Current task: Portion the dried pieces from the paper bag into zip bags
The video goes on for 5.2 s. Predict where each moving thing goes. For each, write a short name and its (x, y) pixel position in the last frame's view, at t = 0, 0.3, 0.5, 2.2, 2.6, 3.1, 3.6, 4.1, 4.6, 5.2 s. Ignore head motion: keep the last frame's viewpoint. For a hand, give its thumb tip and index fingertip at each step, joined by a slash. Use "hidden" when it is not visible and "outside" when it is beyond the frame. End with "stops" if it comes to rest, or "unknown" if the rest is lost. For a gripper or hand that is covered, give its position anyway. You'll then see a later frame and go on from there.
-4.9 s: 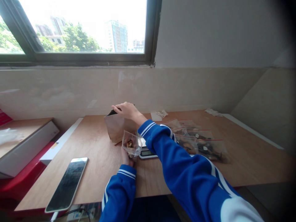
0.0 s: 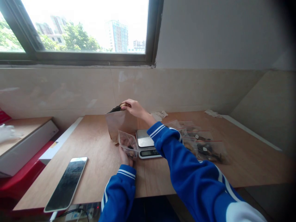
bunch of dark dried pieces: hidden hidden hidden hidden hidden hidden (133, 142) (130, 106) (128, 101) (125, 109)
left hand: (122, 143)/(126, 137) (122, 142)/(128, 137) (122, 142)/(126, 136) (121, 142)/(125, 134) (121, 141)/(128, 135) (121, 142)/(129, 136) (122, 141)/(129, 136) (121, 142)/(129, 136) (123, 141)/(132, 136) (124, 141)/(134, 137)
right hand: (123, 107)/(121, 105) (121, 111)/(122, 112) (119, 112)/(122, 114) (132, 156)/(126, 147) (133, 154)/(131, 153) (132, 151)/(131, 151) (132, 147)/(129, 147) (128, 107)/(125, 106) (127, 102)/(125, 102) (126, 110)/(122, 109)

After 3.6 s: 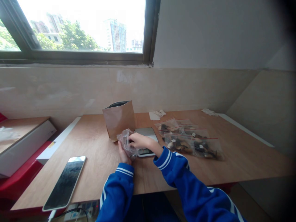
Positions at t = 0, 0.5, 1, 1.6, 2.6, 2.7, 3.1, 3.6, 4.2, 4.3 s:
clear zip bag: (128, 143) (130, 142) (131, 142) (131, 143) (131, 143) (131, 144) (130, 139) (142, 129) stops
bunch of dark dried pieces: (131, 141) (128, 105) (126, 100) (123, 108) hidden hidden hidden hidden hidden hidden
left hand: (120, 141)/(127, 135) (119, 141)/(127, 135) (121, 140)/(130, 135) (122, 140)/(132, 136) (121, 140)/(131, 136) (121, 140)/(131, 136) (122, 140)/(128, 134) (134, 142)/(134, 136) (134, 141)/(132, 136) (132, 140)/(131, 137)
right hand: (131, 146)/(127, 146) (126, 106)/(123, 105) (125, 101)/(123, 101) (124, 109)/(120, 108) (136, 128)/(133, 132) (136, 140)/(132, 145) (134, 142)/(125, 143) (138, 129)/(136, 130) (135, 141)/(133, 138) (137, 137)/(133, 136)

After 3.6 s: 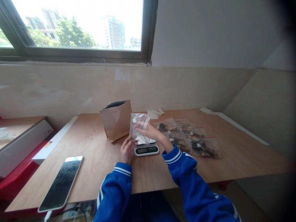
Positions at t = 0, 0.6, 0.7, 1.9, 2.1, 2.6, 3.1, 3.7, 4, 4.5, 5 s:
clear zip bag: (140, 128) (142, 130) (140, 130) (129, 135) (131, 136) (137, 138) (139, 140) (133, 140) (121, 150) (121, 151) (119, 153)
clear zip bag with red seal: (179, 142) (179, 142) (179, 142) (179, 142) (179, 142) (179, 142) (179, 142) (179, 142) (179, 142) (176, 141) (171, 150)
left hand: (132, 141)/(132, 135) (131, 140)/(130, 135) (129, 139)/(128, 136) (121, 141)/(121, 140) (123, 141)/(122, 139) (123, 145)/(123, 142) (121, 146)/(125, 144) (124, 146)/(122, 146) (114, 154)/(113, 153) (128, 158)/(127, 149) (138, 152)/(138, 150)
right hand: (136, 128)/(133, 129) (132, 140)/(130, 137) (134, 137)/(131, 135) (129, 108)/(127, 103) (136, 120)/(138, 117) (150, 127)/(147, 130) (153, 129)/(150, 131) (137, 155)/(139, 147) (167, 136)/(164, 135) (180, 136)/(178, 137) (167, 144)/(165, 145)

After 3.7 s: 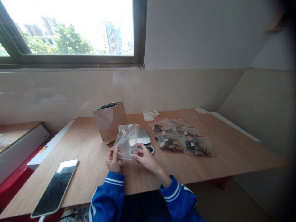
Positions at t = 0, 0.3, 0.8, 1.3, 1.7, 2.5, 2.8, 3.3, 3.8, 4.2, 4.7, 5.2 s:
clear zip bag: (126, 142) (116, 152) (115, 154) (109, 156) stops
clear zip bag with red seal: (170, 142) (170, 142) (169, 142) (159, 150) (135, 153) (138, 155) (145, 153) (132, 146) (121, 140) (120, 144) (121, 145) (122, 147)
bunch of dark and pale dried slices: hidden hidden hidden hidden hidden hidden (144, 148) (133, 145) (119, 140) (120, 142) stops
left hand: (118, 148)/(118, 149) (109, 157)/(109, 156) (124, 160)/(122, 151) (131, 154)/(132, 152) (140, 154)/(142, 158) (140, 152)/(138, 163) (129, 152)/(129, 165) (126, 145)/(137, 143) (116, 139)/(119, 135) (114, 142)/(118, 139) unknown
right hand: (131, 157)/(133, 149) (162, 138)/(158, 136) (173, 137)/(172, 138) (159, 145)/(158, 146) (141, 153)/(136, 157) (139, 153)/(143, 161) (162, 144)/(162, 153) (146, 143)/(145, 151) (121, 141)/(115, 137) (119, 146)/(116, 140) (122, 151)/(118, 146) (120, 146)/(116, 145)

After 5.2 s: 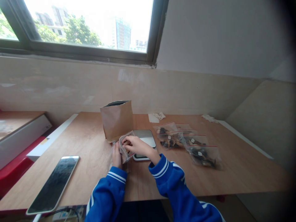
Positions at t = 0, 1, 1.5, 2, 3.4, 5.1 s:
bunch of dark and pale dried slices: (126, 144) (128, 142) (130, 130) (127, 118) (113, 105) hidden
right hand: (124, 147)/(120, 145) (124, 148)/(122, 143) (129, 132)/(127, 128) (125, 119)/(124, 115) (114, 108)/(110, 104) (92, 130)/(90, 130)

